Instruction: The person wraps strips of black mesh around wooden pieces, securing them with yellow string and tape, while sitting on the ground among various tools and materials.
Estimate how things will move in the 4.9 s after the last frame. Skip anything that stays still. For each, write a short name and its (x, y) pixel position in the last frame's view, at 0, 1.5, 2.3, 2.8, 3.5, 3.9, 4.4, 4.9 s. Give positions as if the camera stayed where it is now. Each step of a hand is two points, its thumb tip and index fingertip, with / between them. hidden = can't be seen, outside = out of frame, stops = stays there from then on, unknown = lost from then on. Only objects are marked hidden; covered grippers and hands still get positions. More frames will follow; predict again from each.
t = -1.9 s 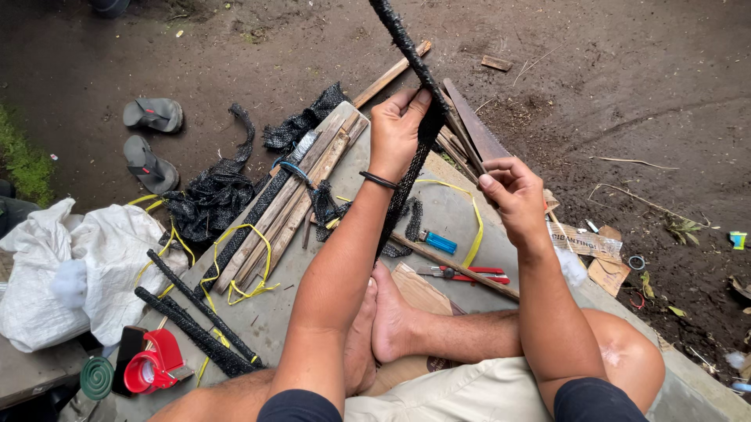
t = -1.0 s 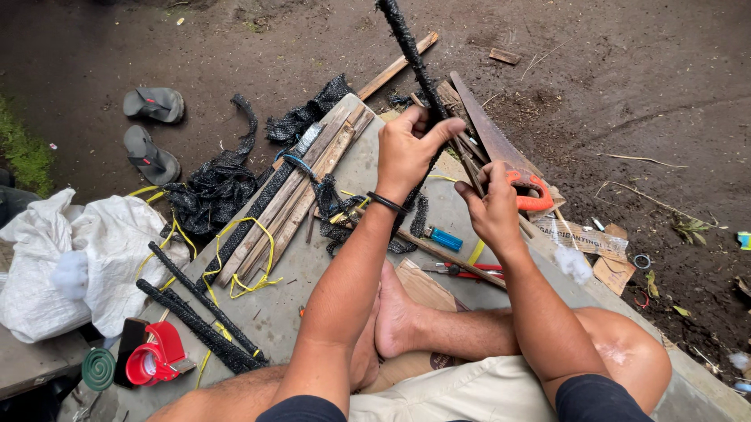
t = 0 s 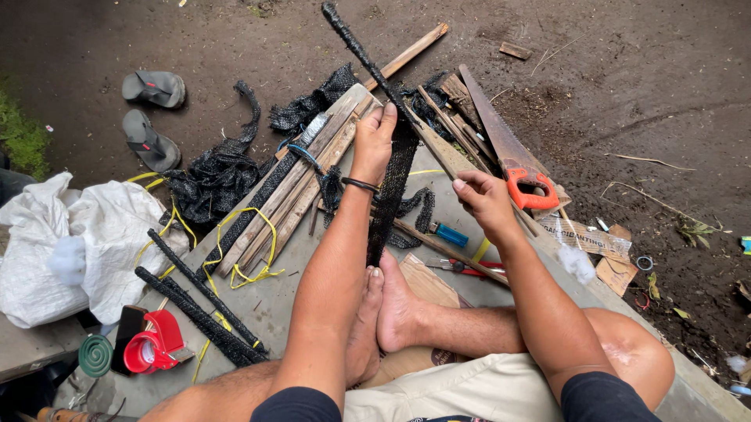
mesh-wrapped wooden slat: (408, 115) (394, 125) (373, 147) (370, 155) (369, 163) (377, 126) (418, 126) (429, 122)
black mesh strip: (393, 188) (402, 194) (377, 208) (383, 215) (380, 223) (396, 188) (422, 211) (423, 211)
left hand: (393, 104)/(401, 120) (404, 142)/(409, 146) (369, 150)/(377, 153) (383, 168)/(382, 170) (379, 183)/(385, 178) (385, 152)/(392, 169) (429, 138)/(413, 160) (446, 147)/(423, 163)
right hand: (456, 183)/(454, 180) (446, 194)/(457, 186) (426, 215)/(428, 206) (423, 213)/(431, 205) (423, 222)/(430, 218) (433, 207)/(429, 199) (436, 207)/(457, 197) (455, 187)/(448, 191)

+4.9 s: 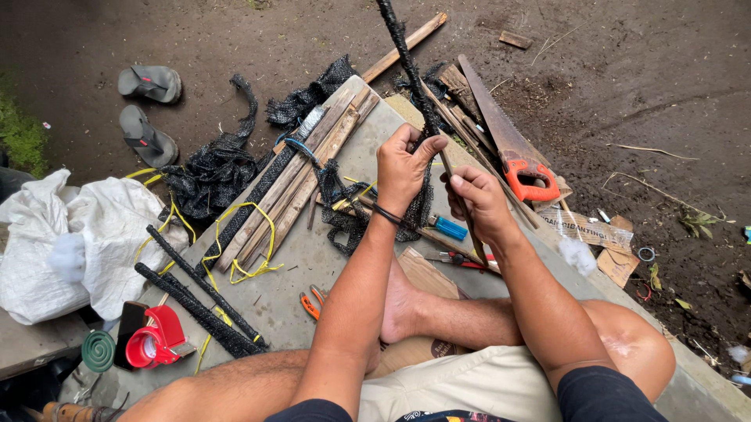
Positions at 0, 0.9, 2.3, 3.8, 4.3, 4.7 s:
mesh-wrapped wooden slat: (426, 111) (418, 121) (411, 130) (424, 123) (421, 123) (412, 122)
black mesh strip: (420, 202) (422, 202) (424, 205) (431, 185) (422, 186) hidden
left hand: (443, 137)/(420, 154) (447, 153)/(418, 165) (447, 157)/(426, 165) (430, 149)/(429, 150) (426, 152)/(428, 147) (434, 157)/(422, 152)
right hand: (453, 177)/(446, 181) (447, 181)/(444, 175) (438, 186)/(453, 186) (435, 198)/(447, 157) (432, 198)/(431, 166) (422, 200)/(434, 162)

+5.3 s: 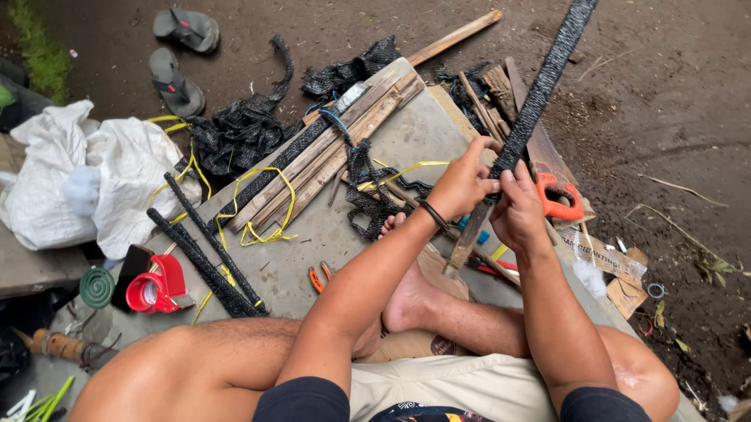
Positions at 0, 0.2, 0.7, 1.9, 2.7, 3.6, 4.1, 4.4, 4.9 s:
mesh-wrapped wooden slat: (527, 121) (531, 116) (496, 119) (512, 124) (496, 107) (507, 116) (498, 103) (513, 110) (513, 201)
long black mesh strip: (286, 70) (286, 70) (286, 70) (286, 70) (286, 70) (281, 93) (291, 71) (303, 46) (436, 242)
wide black mesh scrap: (349, 68) (349, 68) (358, 60) (242, 67) (327, 103) stops
left hand: (500, 183)/(499, 150) (493, 191)/(478, 157) (345, 70)/(342, 70) (224, 62)/(211, 43) (307, 155)/(308, 146) (265, 123)/(241, 116) (246, 44)/(232, 22) (309, 86)/(317, 49) (427, 293)/(468, 274)
right hand: (505, 174)/(500, 152) (502, 176)/(497, 167) (485, 180)/(480, 179) (487, 193)/(485, 190) (472, 186)/(470, 184) (480, 188)/(478, 186) (470, 185)/(469, 182) (483, 211)/(478, 206) (520, 242)/(501, 231)

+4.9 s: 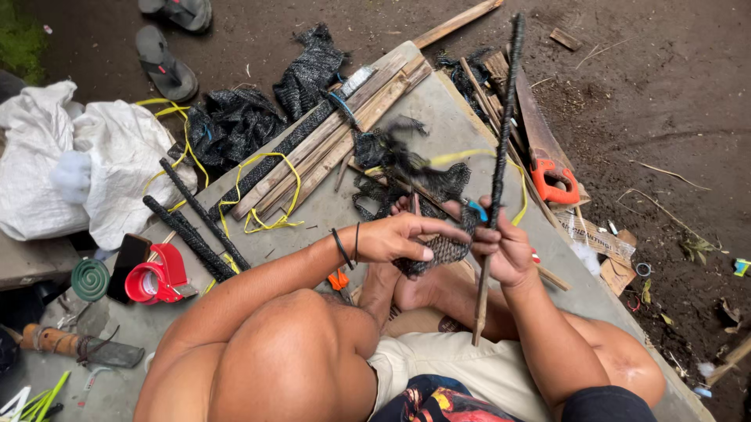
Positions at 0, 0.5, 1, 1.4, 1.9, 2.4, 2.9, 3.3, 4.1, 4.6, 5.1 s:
mesh-wrapped wooden slat: (499, 173) (599, 168) (580, 161) (544, 156) (517, 158) (509, 159) (471, 146) (452, 144) (444, 141) (474, 148) (442, 150)
long black mesh strip: (434, 211) (411, 220) (382, 230) (416, 216) (413, 211) (433, 181) (456, 213) (456, 220) (466, 219) (455, 210) (459, 212)
left hand: (426, 259)/(463, 240) (329, 241)/(348, 236) (294, 245)/(299, 254) (402, 196)/(408, 179) (427, 178)/(435, 150) (438, 145)/(434, 136) (474, 197)/(469, 171) (470, 209)/(453, 191) (460, 233)/(489, 204) (468, 227)/(456, 197) (467, 210)/(465, 202)
right hand: (505, 211)/(488, 202) (584, 196)/(573, 185) (558, 200)/(545, 190) (524, 206)/(512, 198) (513, 206)/(509, 194) (511, 203)/(518, 197) (481, 218)/(485, 197) (473, 221)/(475, 196) (477, 213)/(481, 202) (488, 208)/(496, 202) (466, 219)/(482, 206)

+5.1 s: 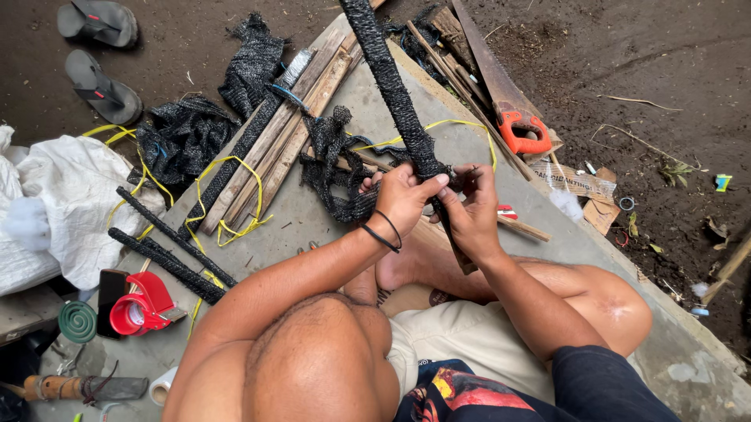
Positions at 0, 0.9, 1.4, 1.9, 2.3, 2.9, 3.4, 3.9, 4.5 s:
mesh-wrapped wooden slat: (406, 120) (505, 186) (461, 184) (452, 165) (453, 169) (444, 167) (452, 163) (449, 169) (451, 171)
long black mesh strip: (437, 182) (422, 212) (434, 177) (421, 165) (425, 166) (420, 163) (424, 153) (424, 161) (421, 160)
left hand: (442, 179)/(439, 170) (428, 213)/(429, 177) (430, 188)/(429, 150) (443, 177)/(438, 161) (443, 174)/(442, 167) (442, 173)/(439, 162) (443, 168)/(442, 170) (441, 168)/(443, 167) (446, 161)/(439, 166)
right hand: (442, 189)/(456, 173) (438, 213)/(433, 181) (445, 186)/(449, 166) (453, 178)/(456, 158) (451, 193)/(455, 161) (466, 185)/(454, 163) (457, 183)/(451, 158) (449, 192)/(455, 161) (460, 182)/(459, 159)

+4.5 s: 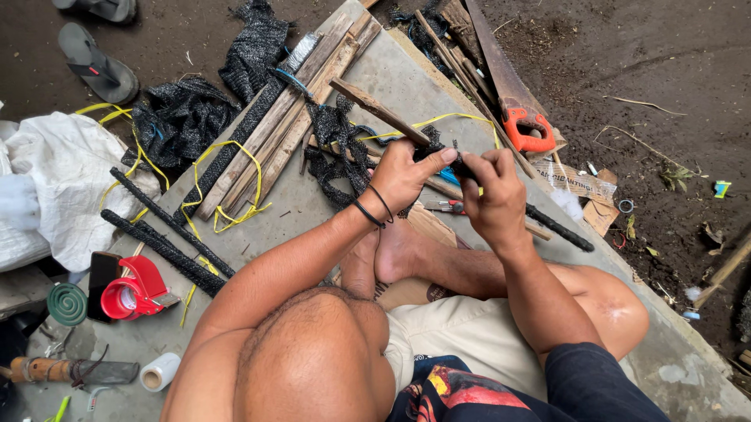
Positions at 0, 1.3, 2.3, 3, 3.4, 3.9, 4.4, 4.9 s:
mesh-wrapped wooden slat: (458, 164) (454, 166) (456, 198) (450, 165) (451, 162) (449, 175) (438, 189) (438, 185)
long black mesh strip: (427, 152) (391, 193) (444, 159) (411, 187) (418, 170) (404, 191) (413, 165) (414, 178)
left hand: (452, 155)/(445, 159) (420, 153)/(431, 148) (433, 152)/(442, 142) (424, 199)/(437, 148) (427, 182)/(427, 171) (436, 161)/(437, 154) (441, 163)/(422, 154) (443, 162)/(438, 160)
right hand: (465, 176)/(466, 152) (471, 181)/(458, 167) (465, 198)/(455, 208) (467, 178)/(454, 154) (468, 173)/(458, 154) (464, 184)/(459, 173) (451, 199)/(438, 173) (454, 195)/(447, 175)

